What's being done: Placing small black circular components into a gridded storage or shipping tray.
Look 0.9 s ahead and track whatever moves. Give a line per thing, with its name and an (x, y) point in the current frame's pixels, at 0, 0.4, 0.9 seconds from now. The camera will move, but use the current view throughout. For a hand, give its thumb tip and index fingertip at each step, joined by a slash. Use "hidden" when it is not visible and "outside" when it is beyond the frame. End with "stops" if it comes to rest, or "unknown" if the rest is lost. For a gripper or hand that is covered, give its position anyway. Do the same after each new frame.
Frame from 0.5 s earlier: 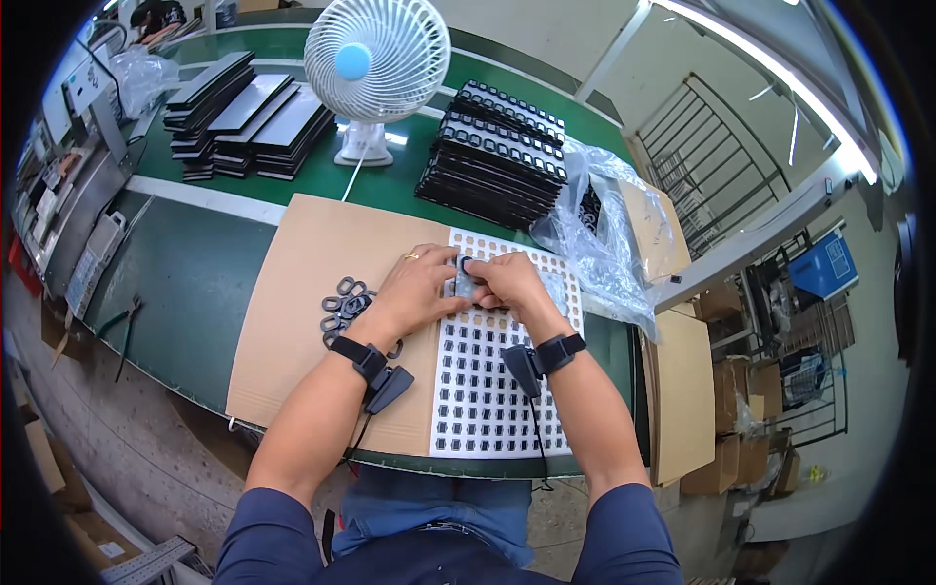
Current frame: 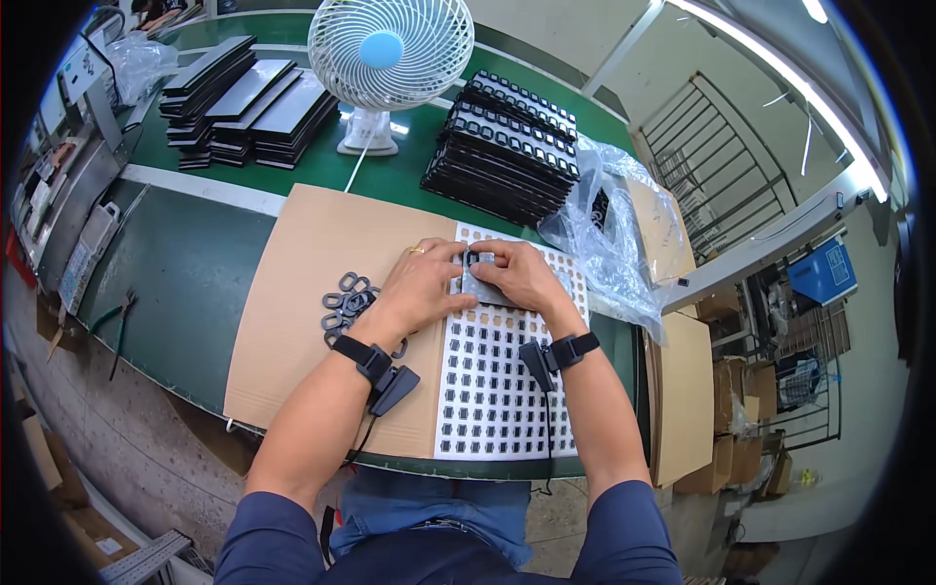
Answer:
left hand: (470, 303)/(458, 283) (468, 304)/(456, 285) (467, 259)/(459, 251)
right hand: (477, 271)/(476, 251) (473, 268)/(472, 250) (533, 316)/(531, 299)

